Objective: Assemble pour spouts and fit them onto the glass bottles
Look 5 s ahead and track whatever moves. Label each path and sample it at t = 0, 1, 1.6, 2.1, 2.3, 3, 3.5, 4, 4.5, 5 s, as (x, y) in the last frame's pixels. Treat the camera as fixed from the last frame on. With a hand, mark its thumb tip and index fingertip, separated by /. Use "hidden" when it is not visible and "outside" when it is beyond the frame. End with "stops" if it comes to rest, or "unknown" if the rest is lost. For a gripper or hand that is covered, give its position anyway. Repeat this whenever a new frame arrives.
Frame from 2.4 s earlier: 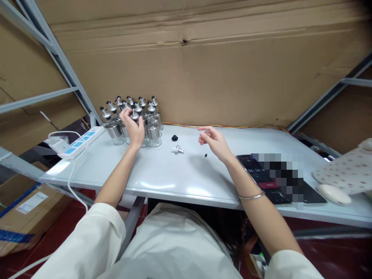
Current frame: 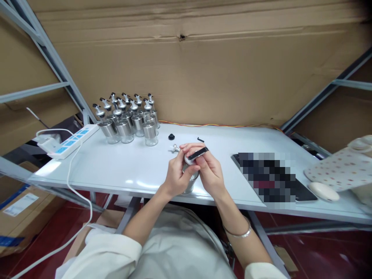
glass bottle with steel sleeve: (191, 179) (191, 173) (188, 170) (141, 154) (136, 145) (137, 136) stops
metal pour spout: (192, 158) (196, 151) (213, 158) (213, 164) (213, 164) (209, 165) (195, 174) (188, 172) stops
black spout lever: (198, 153) (200, 141) (216, 154) (218, 164) (218, 163) (216, 163) (200, 169) (191, 170) (190, 171) (189, 173)
black rubber stopper: hidden hidden (211, 161) (210, 165) (209, 165) (205, 165) (189, 177) hidden hidden hidden
left hand: (197, 165)/(196, 153) (197, 161)/(197, 144) (194, 163)/(195, 153) (136, 132)/(133, 131) (133, 126)/(127, 122) (136, 119)/(125, 110) (200, 172)/(195, 180) (191, 179)/(187, 183) (185, 178)/(186, 184) (183, 188)/(183, 195)
right hand: (199, 156)/(187, 159) (202, 140)/(191, 149) (218, 154)/(213, 157) (214, 161)/(216, 165) (214, 162)/(214, 163) (212, 164)/(212, 162) (196, 172)/(195, 170) (184, 173)/(186, 173) (185, 169)/(176, 168) (182, 172)/(186, 173)

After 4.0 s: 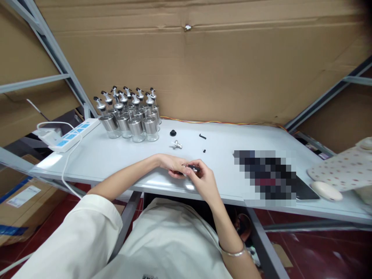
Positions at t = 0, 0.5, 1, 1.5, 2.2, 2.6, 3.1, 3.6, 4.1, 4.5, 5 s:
metal pour spout: (189, 168) (188, 168) (187, 168) (184, 174) (188, 174) (188, 175) (188, 176) (188, 176) (188, 176) (188, 175) (191, 158)
black spout lever: (192, 166) (191, 167) (190, 169) (189, 170) (200, 157) (212, 114) (202, 139) (203, 139) (203, 139) (202, 138) hidden
small black spout tip: hidden hidden hidden hidden (193, 168) (193, 168) (194, 168) (194, 168) (195, 168) (195, 168) (195, 153)
left hand: (193, 175)/(188, 179) (187, 174)/(187, 180) (185, 184)/(184, 190) (186, 187)/(180, 188) (189, 191)/(189, 188) (189, 191)/(189, 188) (189, 192)/(188, 189) (190, 192)/(189, 189) (190, 192)/(189, 189) (190, 192)/(189, 189) (197, 166)/(193, 161)
right hand: (186, 168)/(187, 168) (187, 165)/(178, 164) (184, 168)/(188, 169) (183, 170)/(191, 178) (199, 159)/(191, 161) (211, 118)/(212, 116) (203, 138)/(205, 139) (206, 138)/(204, 134) (206, 141)/(204, 139) (205, 140)/(202, 139) (199, 141)/(197, 142)

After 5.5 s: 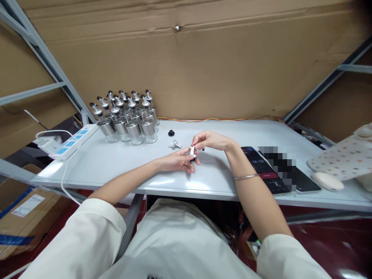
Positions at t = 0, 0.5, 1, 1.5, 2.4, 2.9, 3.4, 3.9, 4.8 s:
small black spout tip: (192, 146) hidden hidden hidden (206, 145) (205, 145) (205, 143) (205, 147) (205, 147)
right hand: (195, 149)/(194, 149) (190, 145)/(196, 147) (190, 141)/(202, 148) (200, 140)/(199, 140) (210, 150)/(207, 148) (206, 146)/(204, 146) (207, 144)/(204, 145) (202, 145)/(207, 148) (203, 143)/(206, 146)

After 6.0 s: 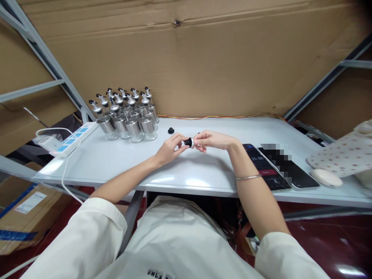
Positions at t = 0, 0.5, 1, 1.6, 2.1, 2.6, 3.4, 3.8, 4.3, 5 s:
metal pour spout: (192, 143) (184, 136) (183, 121) (183, 130) (182, 128) (189, 118) (179, 142) (181, 145) (180, 147) (176, 150)
black rubber stopper: (188, 143) (180, 136) (178, 121) (179, 130) (179, 125) (172, 121) (175, 131) stops
left hand: (188, 146)/(189, 141) (180, 135)/(177, 138) (181, 113)/(175, 124) (180, 124)/(176, 134) (181, 124)/(179, 124) (171, 122)/(172, 123) (174, 134)/(178, 135) (180, 134)/(181, 138) (182, 141)/(183, 143) (132, 113)/(132, 109)
right hand: (192, 143)/(197, 149) (183, 139)/(188, 145) (185, 123)/(182, 124) (182, 127)/(185, 136) (182, 122)/(185, 133) (194, 120)/(189, 121) (184, 141)/(185, 142) (187, 149)/(185, 145) (185, 149)/(184, 147) (184, 140)/(184, 141)

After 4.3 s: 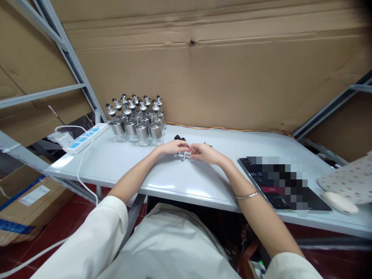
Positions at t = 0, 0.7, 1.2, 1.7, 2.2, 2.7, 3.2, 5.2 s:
glass bottle with steel sleeve: (131, 129) (131, 129) (132, 132) (133, 134) (158, 157) (189, 183) (191, 186) (131, 131)
metal pour spout: (127, 112) (127, 112) (128, 114) (127, 116) (154, 135) (191, 156) (193, 161) (208, 172)
black spout lever: hidden hidden hidden hidden (153, 129) (194, 149) (197, 155) (209, 161)
left hand: (189, 149)/(189, 151) (144, 118)/(144, 115) (133, 117)/(128, 112) (129, 115)/(125, 112) (159, 141)/(159, 137) (194, 161)/(201, 149) (193, 169)/(202, 156) (123, 111)/(125, 111)
right hand: (192, 157)/(190, 155) (192, 148)/(191, 149) (193, 146)/(191, 148) (189, 149)/(188, 149) (199, 161)/(195, 150) (193, 159)/(183, 149) (198, 166)/(187, 160) (210, 168)/(207, 160)

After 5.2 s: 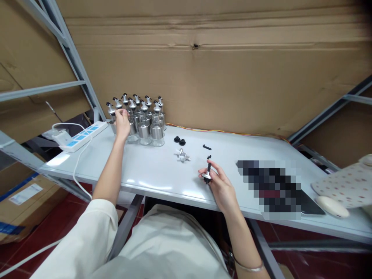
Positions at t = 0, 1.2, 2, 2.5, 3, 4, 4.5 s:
metal pour spout: (208, 174) (203, 174) (197, 174) (193, 172) (196, 174) (199, 173) (199, 174)
black spout lever: (209, 164) (206, 170) (197, 171) (199, 170) (200, 170) (208, 149) (209, 150)
left hand: (124, 110)/(125, 110) (203, 179)/(202, 188) (196, 179)/(195, 187) (201, 189)/(192, 187) (204, 189)/(192, 186) (207, 189)/(204, 183) (208, 190)/(205, 183)
right hand: (210, 170)/(207, 162) (203, 172)/(205, 169) (196, 174)/(192, 168) (197, 174)/(189, 165) (200, 172)/(193, 169) (210, 147)/(210, 148) (212, 153)/(210, 148)

